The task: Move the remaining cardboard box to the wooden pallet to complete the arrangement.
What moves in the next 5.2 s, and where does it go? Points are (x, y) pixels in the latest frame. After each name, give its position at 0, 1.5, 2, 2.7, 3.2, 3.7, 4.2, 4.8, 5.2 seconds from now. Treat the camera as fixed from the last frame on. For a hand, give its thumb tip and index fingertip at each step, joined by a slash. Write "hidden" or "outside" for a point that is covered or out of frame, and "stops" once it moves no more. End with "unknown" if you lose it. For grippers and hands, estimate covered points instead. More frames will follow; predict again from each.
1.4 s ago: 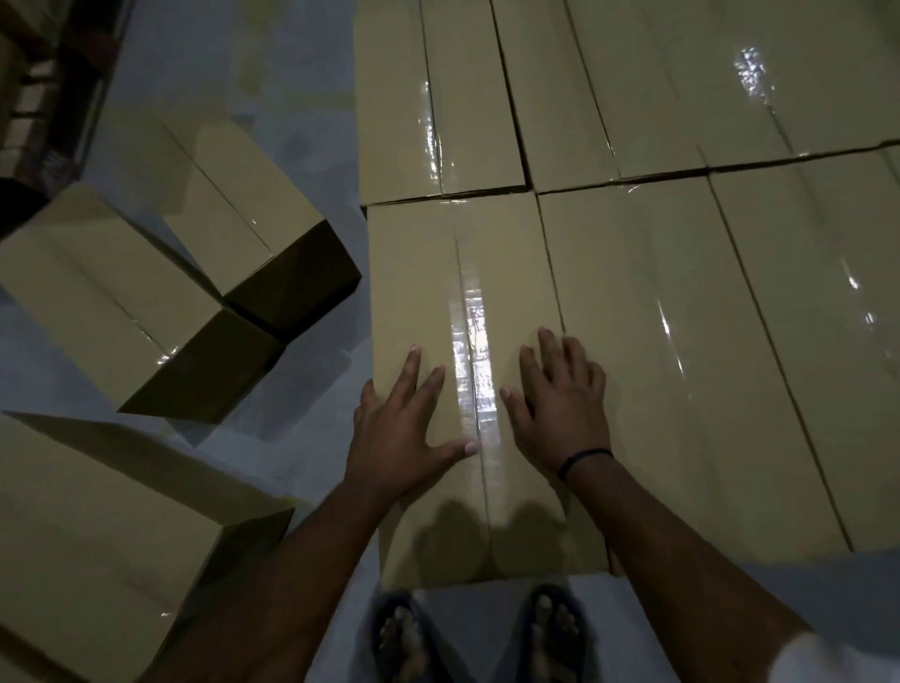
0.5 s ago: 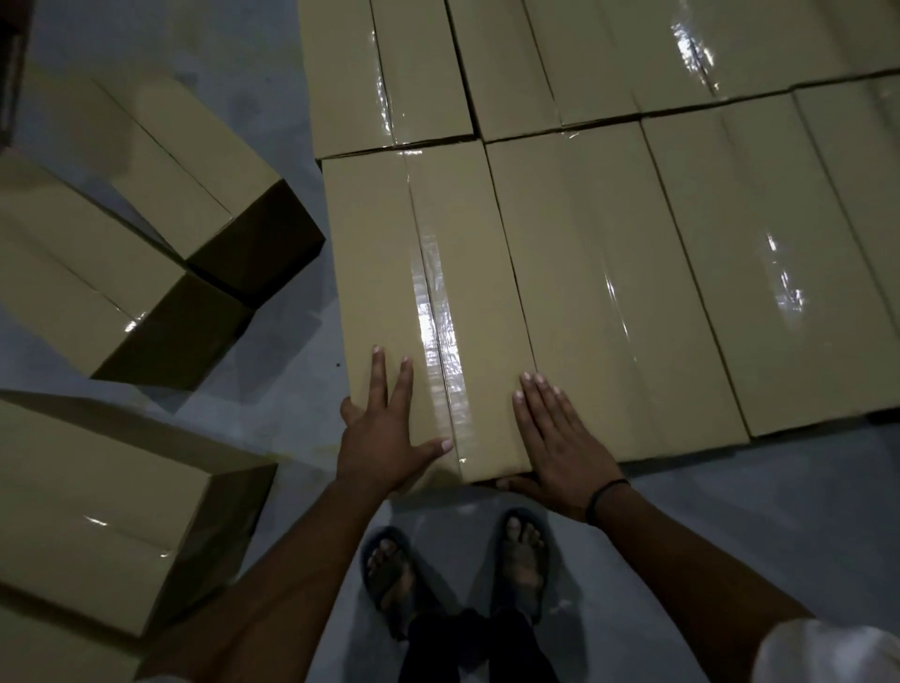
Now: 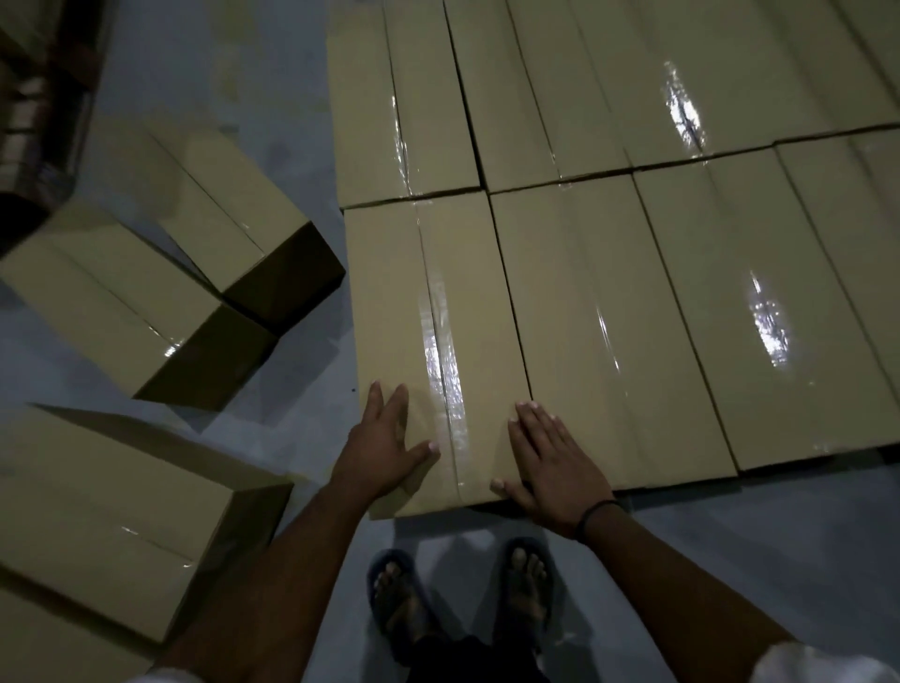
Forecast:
taped brown cardboard box: (439, 349) (439, 340) (440, 343) (441, 344) (443, 347) (445, 340) (430, 327) stops
left hand: (437, 442)/(398, 381) (366, 217)/(339, 187) (363, 217)/(344, 193) (358, 218)/(340, 189) (358, 222)/(342, 197) (357, 222)/(344, 200) (359, 232)/(339, 200) outside outside
right hand: (496, 474)/(515, 416) (445, 209)/(476, 177) (448, 209)/(475, 182) (439, 190)/(463, 188) (448, 191)/(464, 199) (452, 211)/(472, 185) (424, 248)/(442, 214) (154, 595)/(215, 463) outside

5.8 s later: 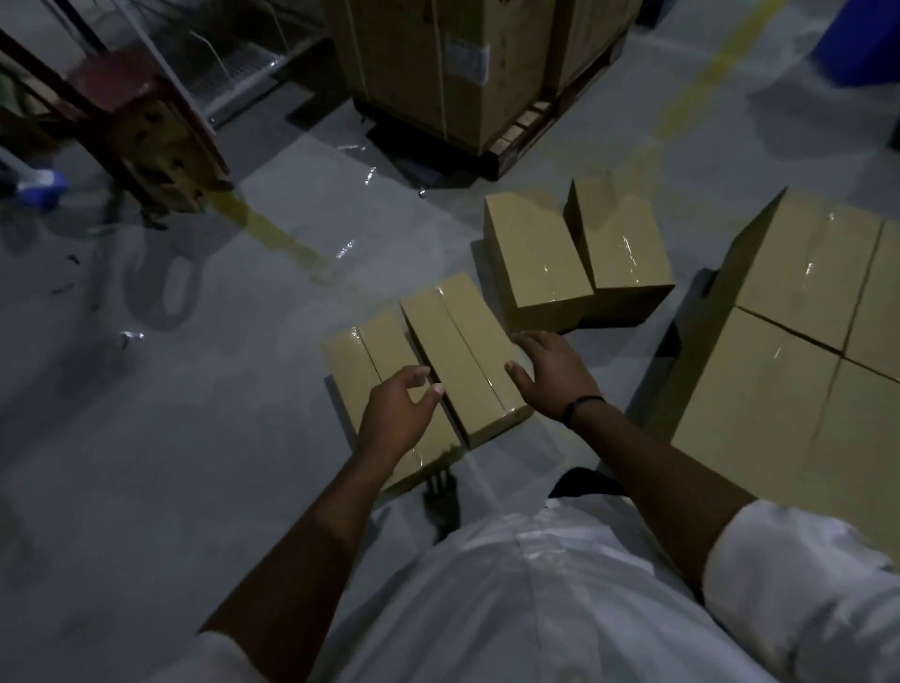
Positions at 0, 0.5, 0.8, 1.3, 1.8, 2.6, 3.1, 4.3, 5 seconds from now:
taped brown cardboard box: (468, 355) (468, 355) (468, 355) (468, 355) (466, 351) (554, 279) (735, 251) (887, 170) outside
left hand: (439, 385)/(427, 370) (460, 350)/(452, 349) (471, 352)/(466, 352) (469, 372)/(463, 376) (469, 355)/(451, 342) (563, 270)/(534, 247) (771, 255)/(737, 204) outside outside
right hand: (512, 364)/(517, 338) (523, 338)/(524, 320) (524, 334)/(518, 317) (508, 361)/(504, 343) (475, 348)/(478, 324) (558, 250)/(586, 225) (765, 223)/(815, 207) outside outside

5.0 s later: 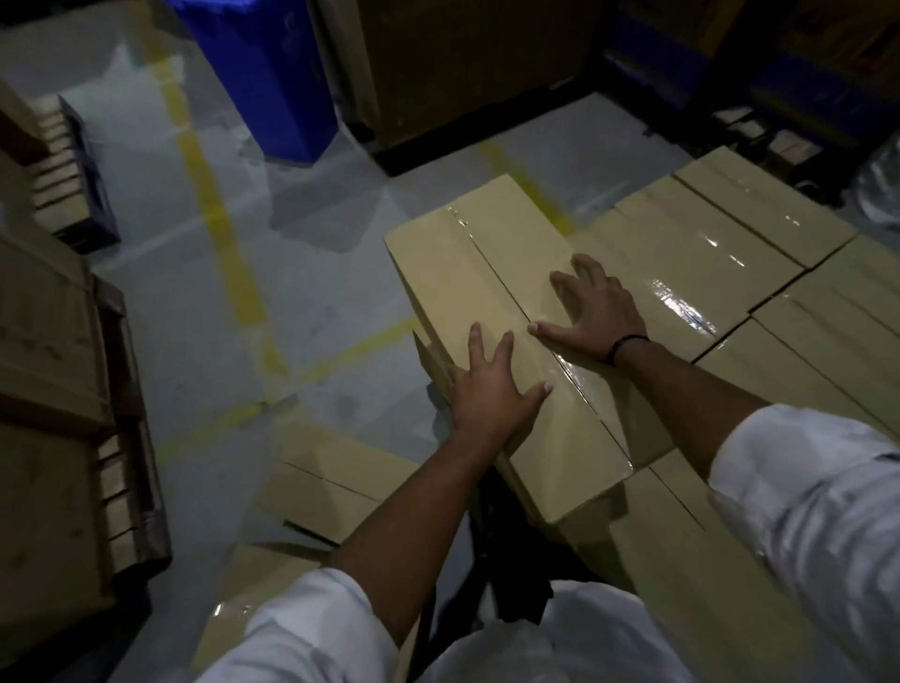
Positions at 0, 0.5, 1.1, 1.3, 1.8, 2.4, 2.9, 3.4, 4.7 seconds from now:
taped brown cardboard box: (534, 335) (526, 316) (516, 328) (521, 338) (534, 351) (531, 348) (528, 353) (520, 350) (537, 296)
left hand: (552, 382)/(507, 330) (538, 361)/(503, 326) (553, 420)/(524, 377) (571, 453)/(547, 401) (569, 460)/(543, 393) (563, 465)/(542, 389) (559, 471)/(540, 395) (555, 471)/(536, 396) (381, 532)/(346, 510)
right hand: (529, 329)/(552, 279) (522, 322)/(538, 274) (549, 365)/(577, 325) (569, 391)/(601, 352) (589, 395)/(613, 362) (584, 401)/(607, 364) (583, 408)/(605, 371) (582, 409)/(604, 372) (428, 481)/(426, 442)

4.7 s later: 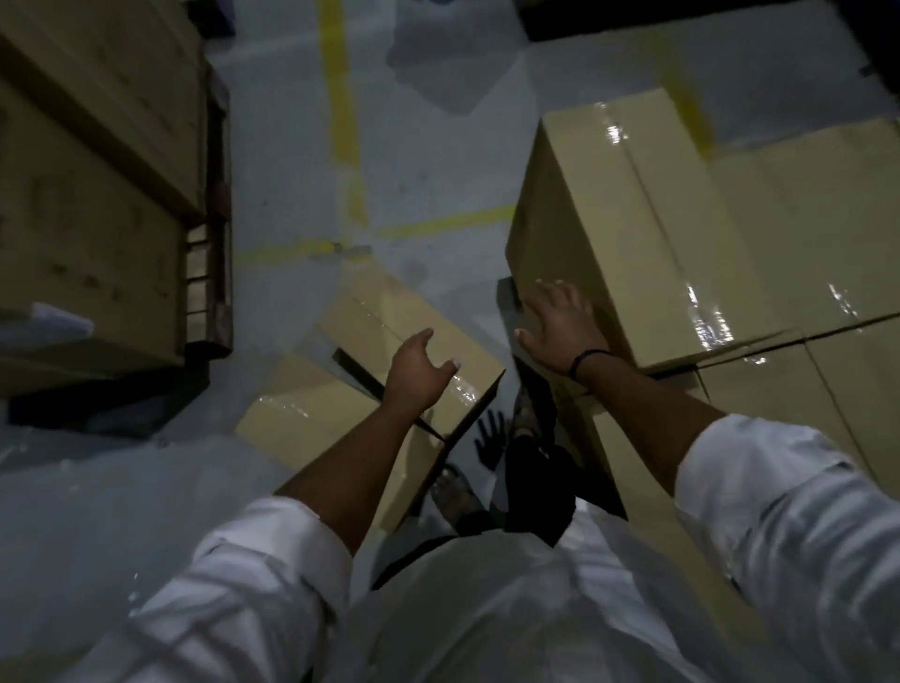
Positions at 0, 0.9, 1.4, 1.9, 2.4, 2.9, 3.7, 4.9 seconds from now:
taped brown cardboard box: (401, 345) (401, 345) (406, 335) (395, 276) (539, 171) outside outside (821, 130)
left hand: (458, 361)/(427, 333) (407, 363)/(387, 363) (421, 342)/(387, 338) (419, 305)/(372, 279) (531, 162)/(467, 109) outside outside (783, 200)/(770, 198)
right hand: (519, 332)/(526, 297) (436, 340)/(434, 315) (417, 347)/(419, 306) (411, 289)/(433, 238) (529, 151)/(603, 95) outside outside (773, 165)/(815, 158)

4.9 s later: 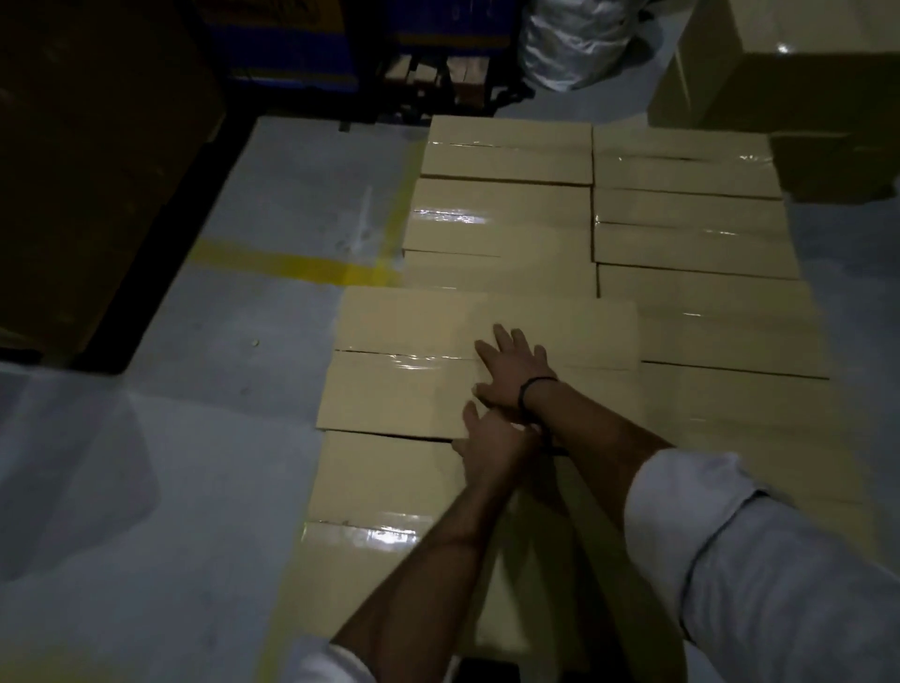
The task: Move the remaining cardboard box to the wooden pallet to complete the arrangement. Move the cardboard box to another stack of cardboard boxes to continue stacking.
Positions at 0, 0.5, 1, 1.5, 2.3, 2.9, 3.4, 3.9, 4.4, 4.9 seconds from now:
left hand: (536, 429)/(513, 412) (459, 465)/(447, 422) (433, 461)/(406, 415) (402, 449)/(355, 396) (398, 452)/(359, 402) (411, 465)/(381, 421) (461, 503)/(438, 442) (521, 552)/(497, 480) outside/(768, 594) outside
right hand: (476, 387)/(480, 339) (594, 463)/(607, 425) (609, 480)/(624, 432) (586, 476)/(619, 434) (605, 478)/(640, 444) (604, 495)/(625, 453) (570, 522)/(570, 466) (600, 542)/(624, 486) outside/(889, 655) outside

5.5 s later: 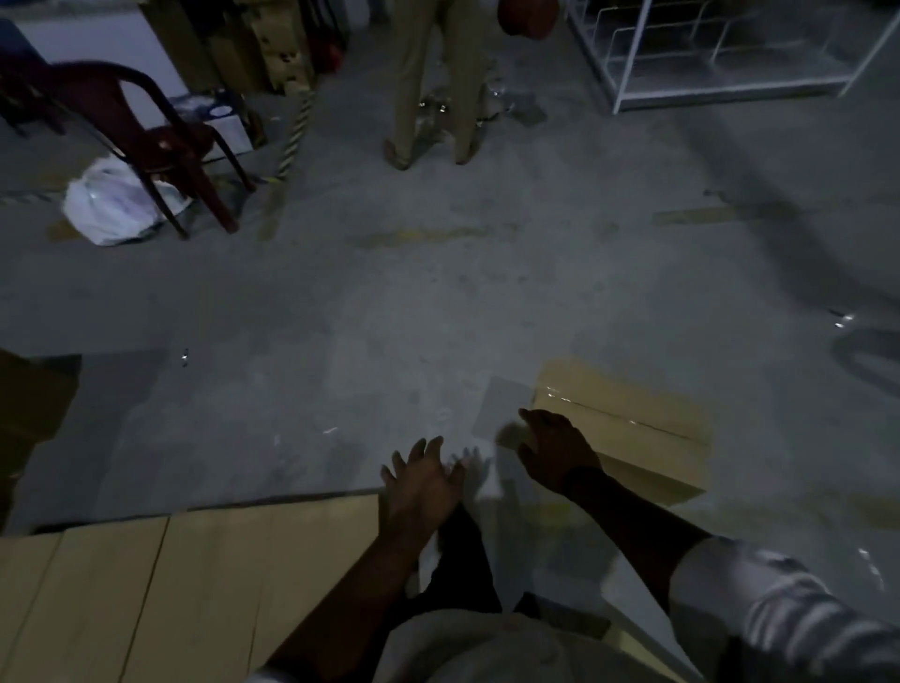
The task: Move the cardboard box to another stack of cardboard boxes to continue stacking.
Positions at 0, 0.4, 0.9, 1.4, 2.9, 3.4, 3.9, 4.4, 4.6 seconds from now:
left hand: (462, 459)/(438, 436) (369, 359)/(350, 358) (250, 310)/(229, 328) (162, 248)/(141, 268) outside outside outside outside outside
right hand: (521, 444)/(525, 407) (411, 342)/(406, 316) (283, 266)/(271, 252) (161, 227)/(140, 218) outside outside outside outside outside

